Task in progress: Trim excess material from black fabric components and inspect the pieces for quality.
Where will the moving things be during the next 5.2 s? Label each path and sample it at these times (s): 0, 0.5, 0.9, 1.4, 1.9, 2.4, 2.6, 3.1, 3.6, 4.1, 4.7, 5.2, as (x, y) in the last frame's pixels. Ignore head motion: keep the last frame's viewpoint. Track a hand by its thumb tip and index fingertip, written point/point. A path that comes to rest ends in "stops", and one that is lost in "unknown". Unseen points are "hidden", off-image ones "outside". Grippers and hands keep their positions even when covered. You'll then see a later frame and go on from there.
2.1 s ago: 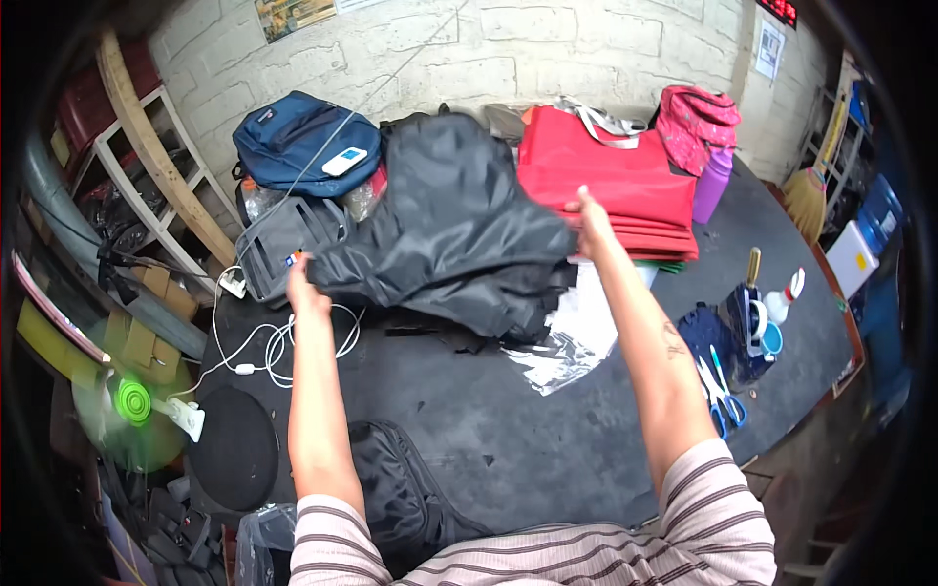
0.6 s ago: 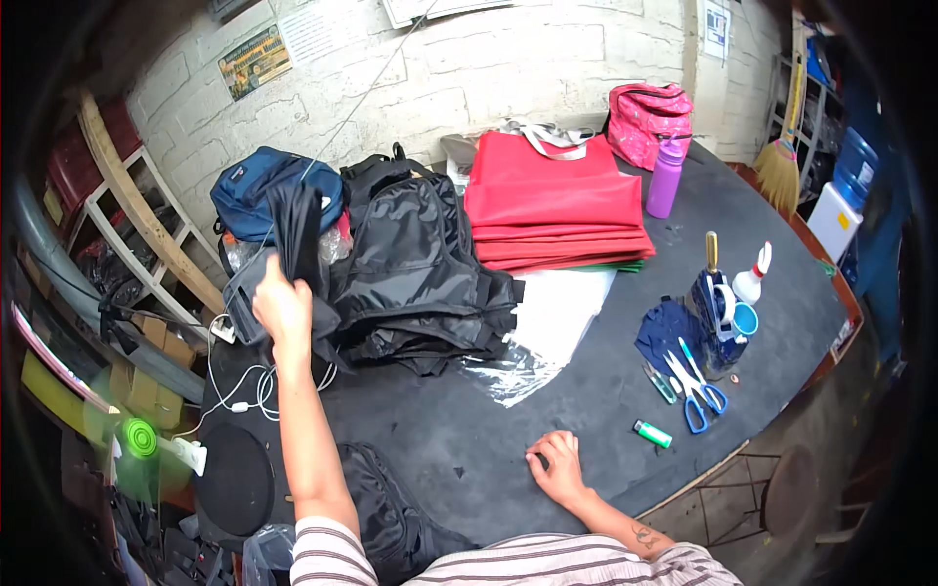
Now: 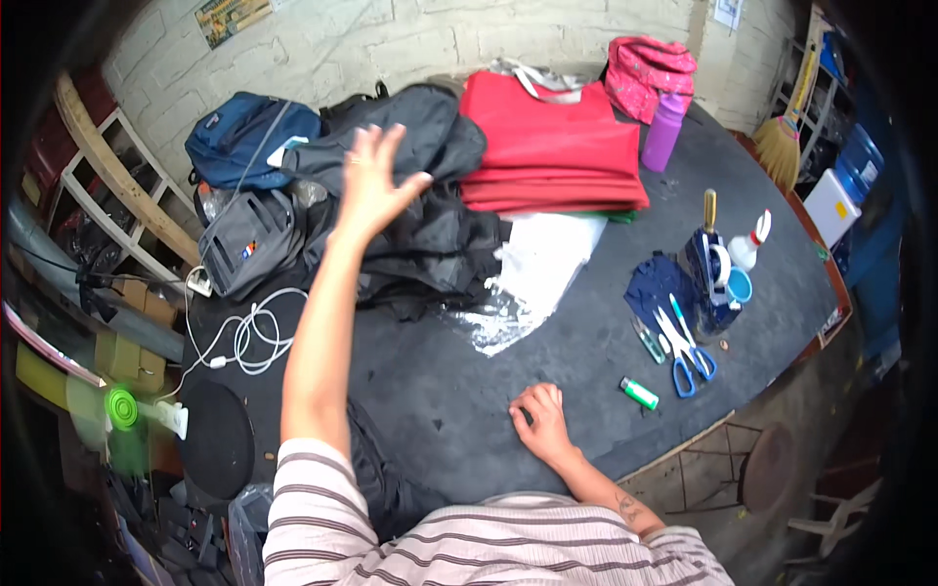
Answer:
black fabric bag panel: (410, 135) (388, 153) stops
black fabric bag panel: (384, 483) (380, 492) (383, 500) (509, 418) (516, 385) (514, 383) (513, 384) (506, 387) (510, 367) (511, 368) (504, 375) (505, 376)
green thread snips: (649, 341) (649, 341) (649, 341) (644, 348) (630, 426) (594, 422) (596, 423) (598, 415) (600, 409) (600, 410) (592, 429) (621, 416)
green lighter: (639, 393) (658, 382) (673, 373) (670, 379) (667, 387) stops
left hand: (417, 186)/(394, 141) (336, 407)/(309, 400) (337, 429)/(332, 405) (514, 471)/(551, 467) (574, 409)/(583, 397) (557, 403)/(564, 394) (557, 404)/(564, 396) (574, 434)/(567, 421) (567, 423)/(565, 426) (572, 426)/(568, 428) (568, 420)/(562, 429) (564, 410)/(565, 401)
right hand: (516, 410)/(518, 407) (619, 375)/(625, 362) (665, 376)/(675, 368) (649, 354)/(656, 350) (616, 419)/(623, 405) (579, 415)/(594, 397) (580, 415)/(594, 402) (586, 393)/(600, 387) (591, 413)/(607, 400) (585, 404)/(602, 398) (585, 433)/(598, 415) (602, 411)/(612, 402)

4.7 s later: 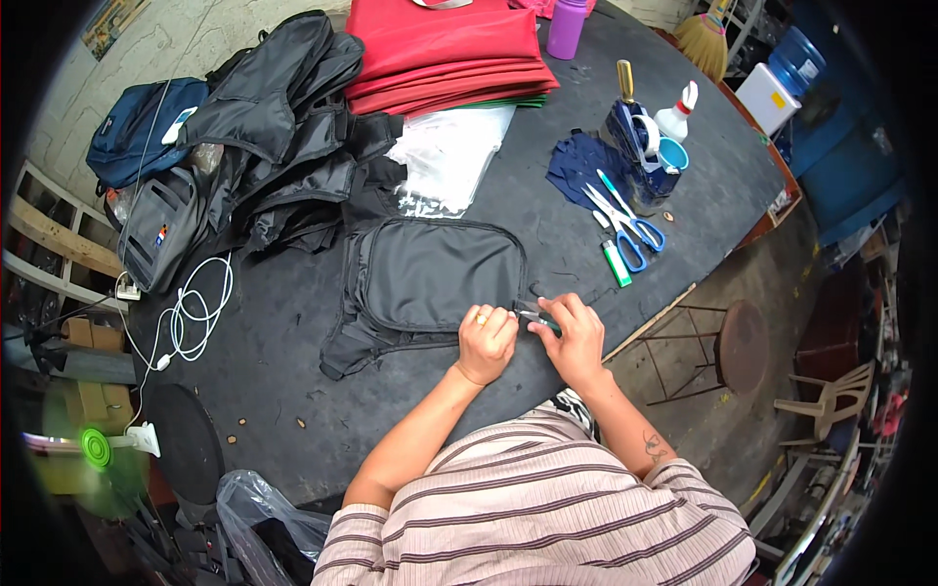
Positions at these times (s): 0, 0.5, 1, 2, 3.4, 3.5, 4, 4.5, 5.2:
black fabric bag panel: (429, 280) (428, 279) (426, 280) (426, 281) (417, 286) (415, 287) stops
green thread snips: (539, 319) (570, 300) (553, 299) (533, 299) (525, 294) (523, 293) (525, 290) (539, 258) (526, 267)
left hand: (514, 317)/(509, 328) (505, 306)/(504, 295) (490, 277)/(491, 273) (512, 302)/(512, 291) (499, 294)/(498, 294) (499, 293)/(498, 294) (487, 290)/(488, 288) (501, 280)/(495, 276) (472, 277)/(444, 247)
right hand: (535, 328)/(545, 305) (549, 301)/(558, 290) (548, 309)/(557, 290) (542, 309)/(547, 302) (532, 305)/(541, 294) (532, 304)/(541, 293) (526, 299)/(536, 286) (519, 278)/(528, 263) (508, 275)/(516, 256)

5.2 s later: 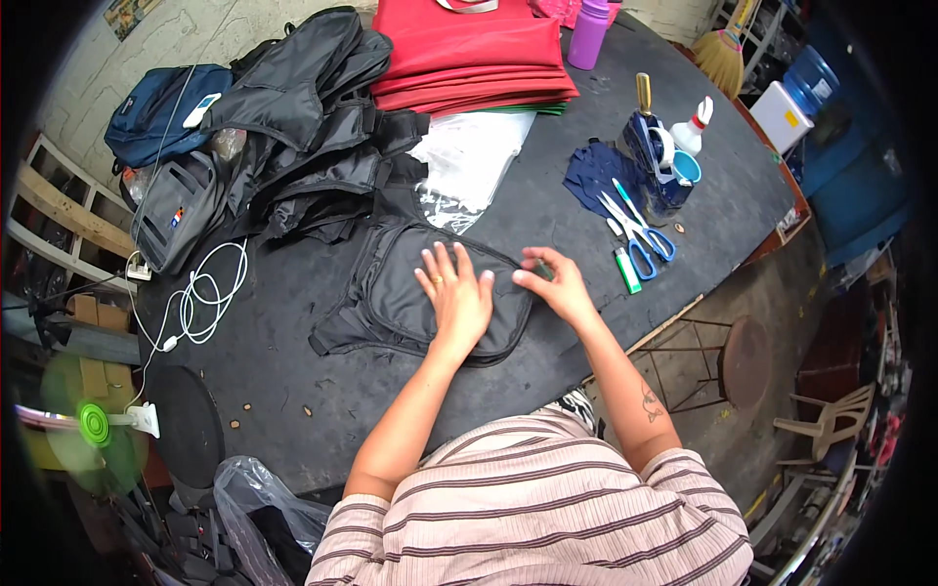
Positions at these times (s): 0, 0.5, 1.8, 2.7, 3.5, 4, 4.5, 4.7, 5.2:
black fabric bag panel: (431, 290) (474, 289) (478, 292) (474, 293) (508, 274) (515, 274) (500, 267) (499, 252) (507, 197)
green thread snips: (539, 270) (566, 348) (572, 265) (573, 269) (596, 261) (626, 266) (606, 282) (482, 316) (606, 213)
left hand: (486, 276)/(461, 245) (539, 312)/(534, 288) (466, 238)/(470, 246) (408, 262)/(388, 256) (365, 256)/(408, 259) (441, 302)/(427, 282) (494, 351)/(488, 361) (477, 361)/(462, 377) (526, 227)/(506, 222)
right hand: (521, 276)/(530, 259) (546, 359)/(553, 347) (551, 266)/(563, 254) (561, 272)/(558, 270) (592, 267)/(586, 257) (641, 250)/(619, 243) (581, 279)/(581, 270) (497, 332)/(493, 293) (573, 222)/(572, 213)

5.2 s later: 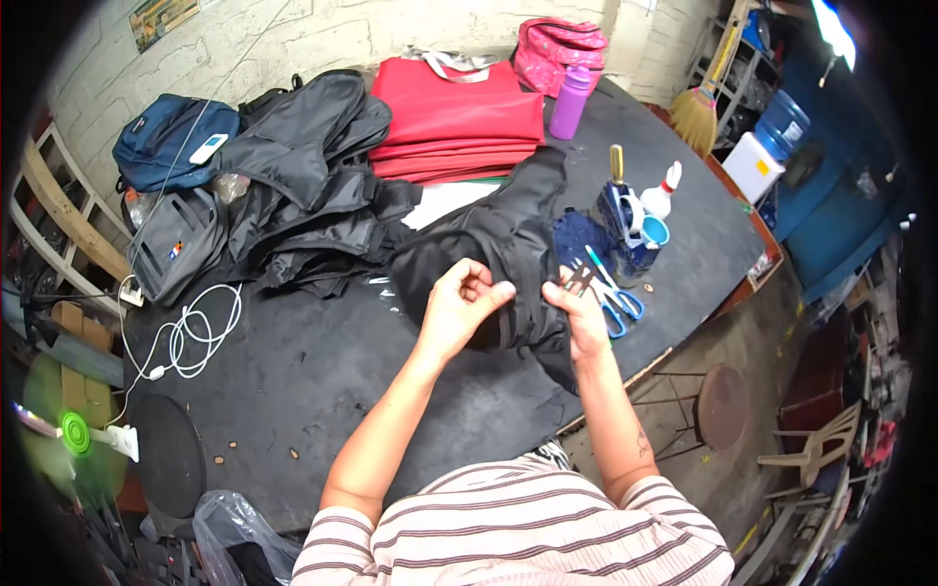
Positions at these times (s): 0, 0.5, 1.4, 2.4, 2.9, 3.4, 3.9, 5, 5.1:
black fabric bag panel: (491, 264) (510, 269) (485, 284) (522, 340) (508, 344) (507, 319) (451, 274) (434, 268) (433, 268)
green thread snips: (576, 278) (586, 276) hidden (559, 302) (559, 302) (559, 302) (564, 294) (470, 259) (469, 258)
left hand: (506, 291)/(489, 286) (455, 292)/(440, 288) (511, 389)/(530, 368) (424, 294)/(433, 272) (426, 285)/(412, 229) (436, 284)/(414, 238) (414, 273)/(398, 225) (404, 275)/(416, 248) (407, 280)/(415, 249)
right hand: (548, 287)/(548, 279) (548, 294)/(567, 279) (498, 337)/(501, 317) (455, 339)/(448, 301) (460, 356)/(455, 322) (469, 336)/(463, 306) (535, 331)/(537, 310) (449, 276)/(465, 240) (449, 276)/(465, 242)

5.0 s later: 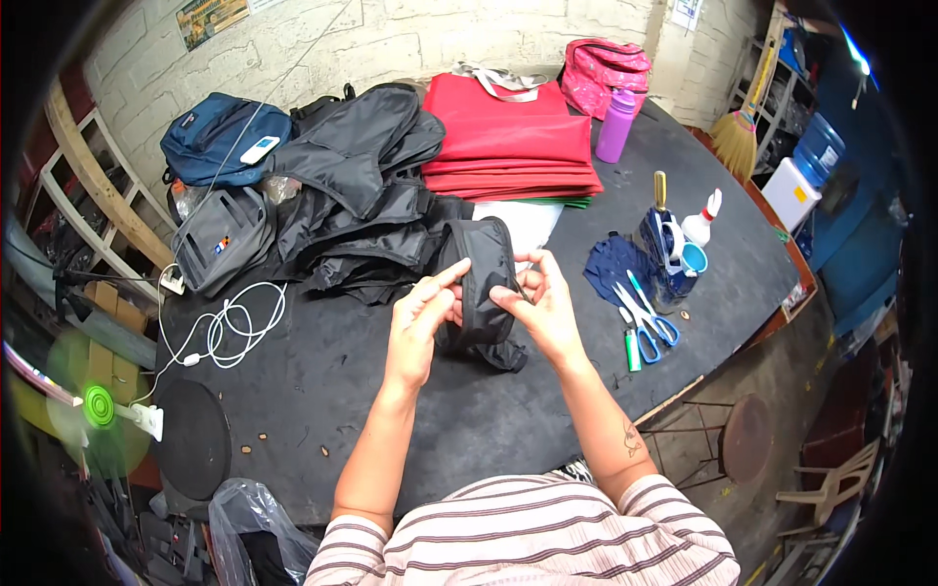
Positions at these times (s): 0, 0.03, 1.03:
green thread snips: (523, 281) (523, 281) (477, 305)
left hand: (453, 291)/(467, 265) (456, 296)/(465, 267) (445, 291)/(453, 296)
right hand: (496, 295)/(513, 261) (495, 295)/(512, 262) (491, 311)/(504, 291)

